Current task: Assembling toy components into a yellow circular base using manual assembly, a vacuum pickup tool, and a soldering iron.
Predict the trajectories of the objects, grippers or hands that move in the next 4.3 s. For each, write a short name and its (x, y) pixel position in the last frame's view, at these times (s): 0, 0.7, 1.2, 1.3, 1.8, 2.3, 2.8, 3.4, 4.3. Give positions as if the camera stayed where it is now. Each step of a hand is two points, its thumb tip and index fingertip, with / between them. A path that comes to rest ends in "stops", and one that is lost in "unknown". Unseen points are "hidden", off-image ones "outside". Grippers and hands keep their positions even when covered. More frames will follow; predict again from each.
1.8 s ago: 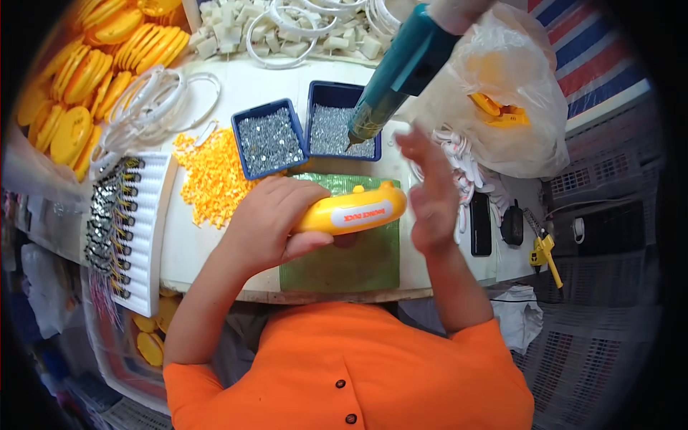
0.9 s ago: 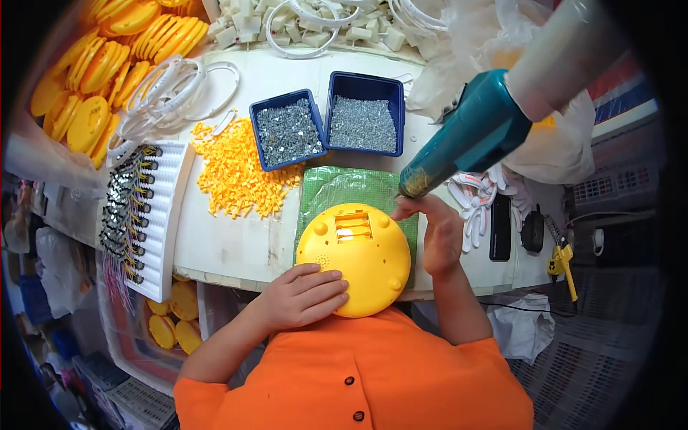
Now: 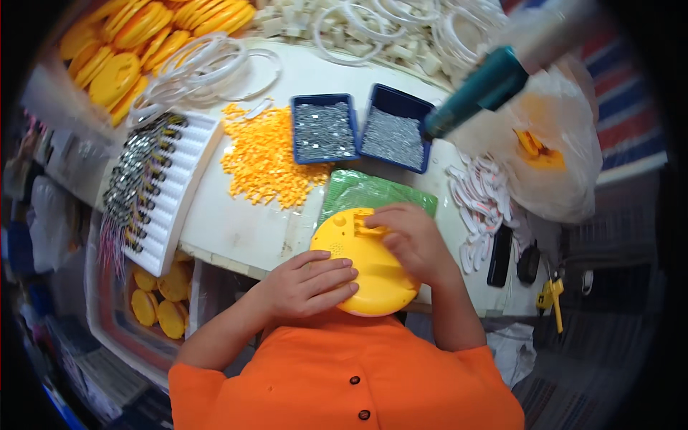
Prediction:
assembled yellow round toy: (363, 261) (226, 289) (161, 330) (169, 317) (213, 242) (190, 297) hidden hidden hidden
left hand: (337, 292)/(352, 285) (206, 297)/(188, 266) (159, 318)/(158, 325) (168, 303)/(166, 310) (218, 257)/(215, 253) (128, 289)/(123, 285) (157, 106)/(161, 99) (272, 222)/(287, 221) (329, 20)/(336, 11)
right hand: (381, 246)/(371, 226) (296, 270)/(276, 221) (290, 270)/(272, 256) (293, 267)/(273, 255) (297, 270)/(278, 252) (303, 258)/(293, 241) (327, 238)/(327, 230) (373, 208)/(371, 200) (432, 281)/(436, 273)

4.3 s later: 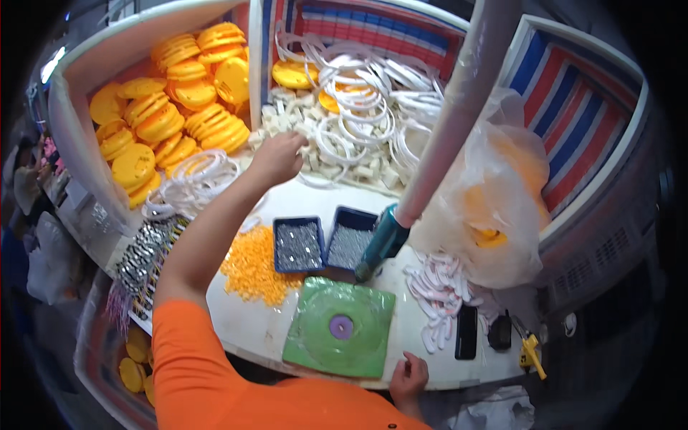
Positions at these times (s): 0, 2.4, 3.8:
yellow circular base: (295, 74) (295, 74) (309, 116)
left hand: (298, 155)/(304, 146) (299, 113)/(300, 113) (322, 127)/(325, 124)

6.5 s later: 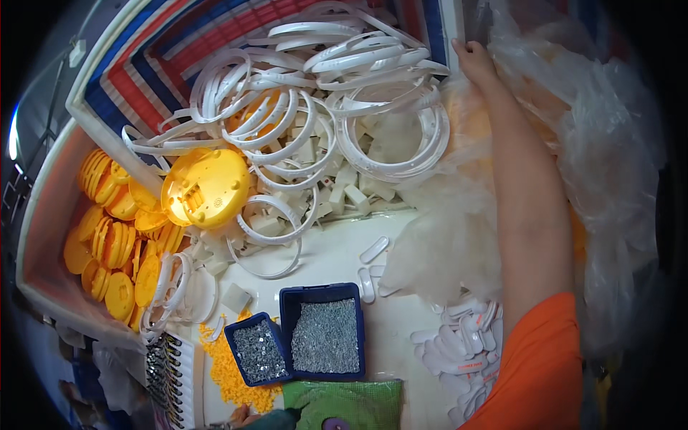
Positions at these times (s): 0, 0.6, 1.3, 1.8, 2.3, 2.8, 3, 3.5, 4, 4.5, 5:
yellow circular base: hidden hidden hidden hidden hidden (171, 248) (172, 317) (339, 428) (346, 429) stops
yellow circular base: (210, 188) (210, 188) (195, 214) (212, 204) (204, 305) stops
white plastic gearbox: (235, 298) (235, 298) hidden hidden hidden hidden hidden hidden hidden hidden outside
left hand: (269, 427)/(261, 410) (273, 415)/(259, 404) (243, 234)/(244, 218) (263, 166)/(262, 159) (200, 186)/(203, 170) (154, 234)/(153, 231) (164, 350)/(160, 357) outside (250, 308)/(241, 292) (264, 309)/(255, 296) outside
right hand: (450, 40)/(460, 48) (466, 55)/(473, 52) (459, 285)/(465, 250) outside/(457, 417) outside outside outside (386, 422)/(386, 399) (387, 407)/(389, 395) (400, 424)/(397, 418) outside

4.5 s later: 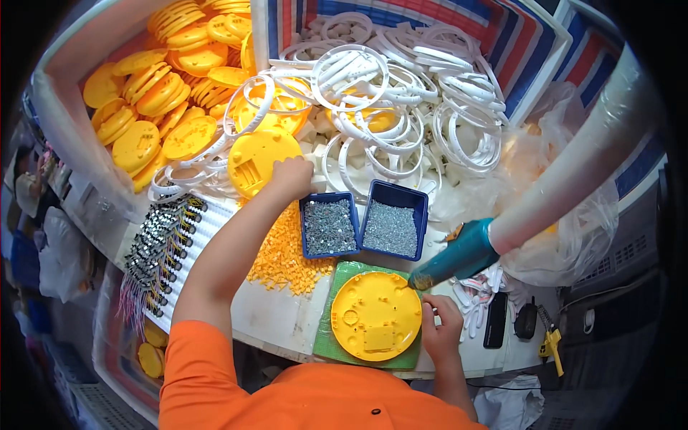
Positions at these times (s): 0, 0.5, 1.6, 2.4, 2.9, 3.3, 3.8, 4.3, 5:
white plastic gearbox: hidden (360, 307) (373, 309) stops
left hand: (311, 194)/(303, 181) (343, 316)/(350, 309) (365, 327)/(373, 292) (365, 313)/(381, 290) (380, 231)/(379, 224) (364, 284)/(365, 281) (361, 299)/(359, 296) (378, 245)/(380, 237) (378, 239)/(376, 234)
right hand: (426, 307)/(425, 300) (372, 316)/(376, 298) (383, 319)/(381, 312) (398, 238)/(401, 236) (398, 237)/(401, 233) (406, 273)/(405, 268) (384, 297)/(386, 292) (386, 297)/(386, 292) (402, 290)/(400, 279)

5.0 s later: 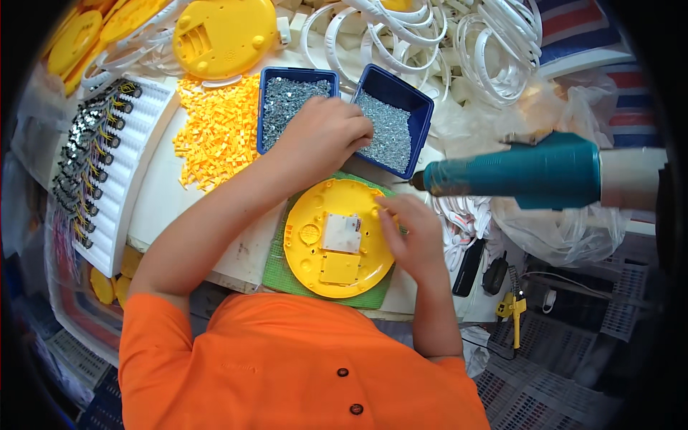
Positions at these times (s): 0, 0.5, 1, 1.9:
left hand: (361, 143)/(360, 136) (326, 245)/(323, 237) (324, 255)/(322, 246) (328, 255)/(337, 230)
right hand: (381, 215)/(382, 202) (387, 145)/(391, 142) (404, 186)/(408, 186) (362, 255)/(363, 248)

